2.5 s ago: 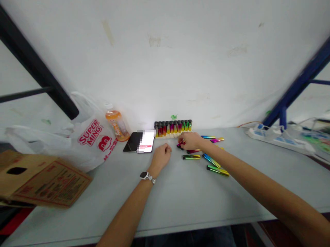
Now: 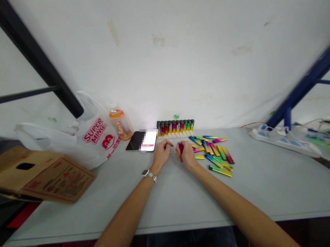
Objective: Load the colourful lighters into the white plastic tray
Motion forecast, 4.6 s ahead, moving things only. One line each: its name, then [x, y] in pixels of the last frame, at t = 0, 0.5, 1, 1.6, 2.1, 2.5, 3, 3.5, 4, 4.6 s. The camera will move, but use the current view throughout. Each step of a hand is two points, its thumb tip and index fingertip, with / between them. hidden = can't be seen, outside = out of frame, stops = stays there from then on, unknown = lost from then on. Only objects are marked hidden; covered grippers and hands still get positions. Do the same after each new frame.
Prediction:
magenta and gold lighter: [181, 147] [180, 147] [170, 140] [166, 131] stops
red and gold lighter: [194, 146] [194, 146] [194, 146] [194, 146] [194, 146] [194, 146] [194, 146] [185, 145] [178, 136] [184, 142]

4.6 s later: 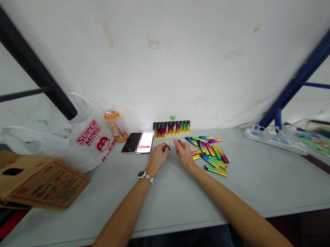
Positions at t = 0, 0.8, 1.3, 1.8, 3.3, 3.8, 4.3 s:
red and gold lighter: [179, 143] [178, 144] [179, 143] hidden [166, 131] stops
magenta and gold lighter: [195, 152] [195, 152] [195, 152] [195, 152] [195, 152] [195, 152] [184, 141]

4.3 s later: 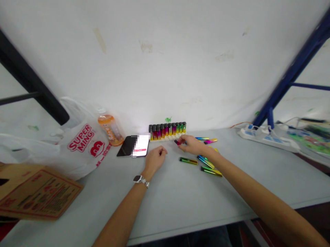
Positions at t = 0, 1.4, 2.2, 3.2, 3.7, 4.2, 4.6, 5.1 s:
magenta and gold lighter: [179, 143] [177, 147] [178, 147] [183, 134] [178, 129] [179, 128] [179, 129] [175, 130]
green and gold lighter: [188, 161] [188, 161] [188, 161] [188, 161] [188, 161] [190, 158] [188, 158] [182, 149]
left hand: [163, 151]/[166, 154] [163, 152]/[167, 154] [164, 152]/[167, 155] [167, 150]/[170, 153] [173, 147]/[175, 150] [187, 164]/[183, 158] [185, 162]/[182, 159] [180, 149]/[178, 147]
right hand: [180, 147]/[180, 145] [177, 143]/[176, 151] [178, 143]/[177, 150] [179, 131]/[181, 132] [179, 127]/[177, 126] [178, 125]/[176, 127] [181, 125]/[178, 127] [178, 129]/[175, 125]

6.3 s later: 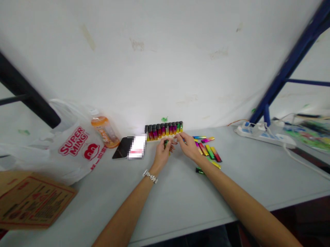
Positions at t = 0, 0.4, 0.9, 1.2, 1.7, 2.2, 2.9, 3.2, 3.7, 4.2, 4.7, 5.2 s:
green and gold lighter: [166, 144] [174, 146] [174, 148] [172, 148] [174, 148] [172, 147] [173, 151] [175, 151] [179, 127] stops
pile of colourful lighters: [206, 149] [206, 149] [206, 149] [206, 149] [206, 149] [206, 149] [206, 149] [206, 149] [206, 149] [206, 149] [208, 153] [217, 152]
left hand: [172, 140]/[171, 140] [173, 139]/[175, 146] [174, 139]/[174, 153] [170, 139]/[173, 154] [173, 143]/[175, 153] [170, 141]/[173, 154] [167, 138]/[177, 151] [166, 140]/[178, 150] [176, 144]/[178, 149] [176, 144]/[179, 150] [187, 147]/[188, 145] [207, 144]/[205, 137]
right hand: [177, 135]/[175, 140] [179, 138]/[178, 145] [177, 141]/[178, 151] [178, 141]/[175, 151] [180, 141]/[174, 150] [180, 152]/[173, 149] [171, 149]/[171, 148] [176, 146]/[175, 143] [181, 127]/[181, 127] [179, 126]/[177, 125] [191, 131]/[189, 129] [204, 137]/[200, 136]

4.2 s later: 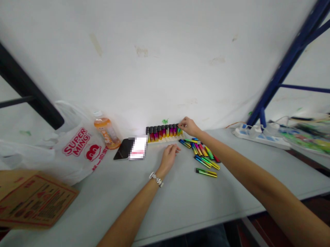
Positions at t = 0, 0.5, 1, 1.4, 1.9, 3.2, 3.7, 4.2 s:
green and gold lighter: [206, 172] [206, 172] [206, 172] [208, 176] [205, 180] [185, 165] stops
pile of colourful lighters: [202, 152] [209, 151] [219, 151] [212, 157] [191, 159] [177, 154] [176, 154] [179, 156]
left hand: [177, 145]/[180, 150] [188, 148]/[189, 146] [206, 145]/[204, 138] [202, 149]/[201, 142] [184, 148]/[185, 142] [171, 146]/[174, 145] [170, 147]/[171, 147] [179, 150]/[181, 144]
right hand: [180, 127]/[178, 127] [192, 133]/[189, 131] [204, 139]/[200, 137] [199, 143]/[195, 141] [182, 141]/[180, 142] [178, 143]/[176, 143] [177, 149]/[181, 151] [178, 143]/[182, 149]

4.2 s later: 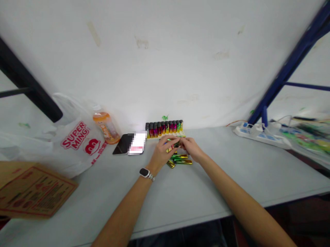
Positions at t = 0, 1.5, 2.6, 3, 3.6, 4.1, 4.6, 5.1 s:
green and gold lighter: [174, 144] [169, 146] [172, 149] [185, 129] [182, 127] stops
green and gold lighter: hidden hidden hidden [178, 139] [178, 139] [178, 139] [172, 140] [166, 136]
left hand: [178, 147]/[180, 140] [176, 142]/[174, 152] [165, 138]/[177, 150] [170, 138]/[169, 141] [172, 141]/[171, 142] [170, 140]/[170, 143] [163, 139]/[163, 142] [161, 138]/[162, 140]
right hand: [178, 139]/[181, 146] [174, 140]/[179, 150] [174, 150]/[171, 147] [184, 126]/[189, 128] [181, 124]/[183, 124] [182, 133]/[183, 122] [176, 142]/[174, 138] [173, 140]/[173, 140]

